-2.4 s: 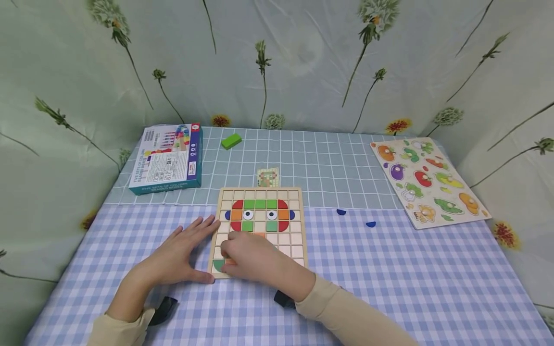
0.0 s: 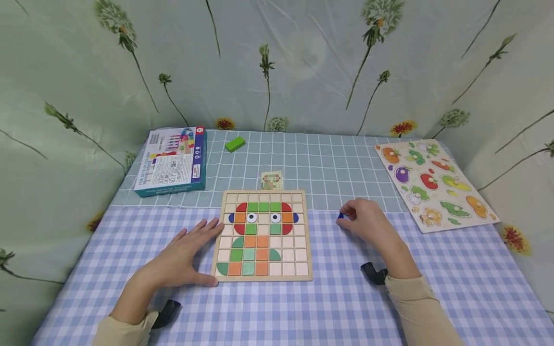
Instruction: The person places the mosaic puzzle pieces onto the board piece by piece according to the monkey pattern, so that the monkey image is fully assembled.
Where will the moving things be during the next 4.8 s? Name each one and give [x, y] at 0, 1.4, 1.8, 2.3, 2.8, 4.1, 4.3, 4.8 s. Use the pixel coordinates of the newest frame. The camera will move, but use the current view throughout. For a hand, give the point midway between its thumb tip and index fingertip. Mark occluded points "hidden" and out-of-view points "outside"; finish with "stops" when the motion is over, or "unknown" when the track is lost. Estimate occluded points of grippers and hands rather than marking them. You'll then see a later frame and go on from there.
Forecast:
blue semicircle puzzle piece: [340, 217] [261, 230] [228, 246] [225, 252] [220, 256] stops
right hand: [338, 220] [256, 234] [223, 251] [217, 259] [218, 258] [375, 226] stops

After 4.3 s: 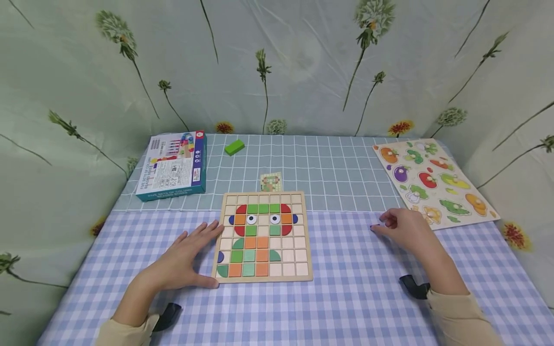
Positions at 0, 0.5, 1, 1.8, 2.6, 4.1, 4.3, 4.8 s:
blue semicircle puzzle piece: [374, 227] [374, 226] [374, 223] [361, 218] [269, 220] [223, 241] stops
right hand: [376, 228] [374, 230] [372, 228] [357, 223] [265, 225] [220, 246] stops

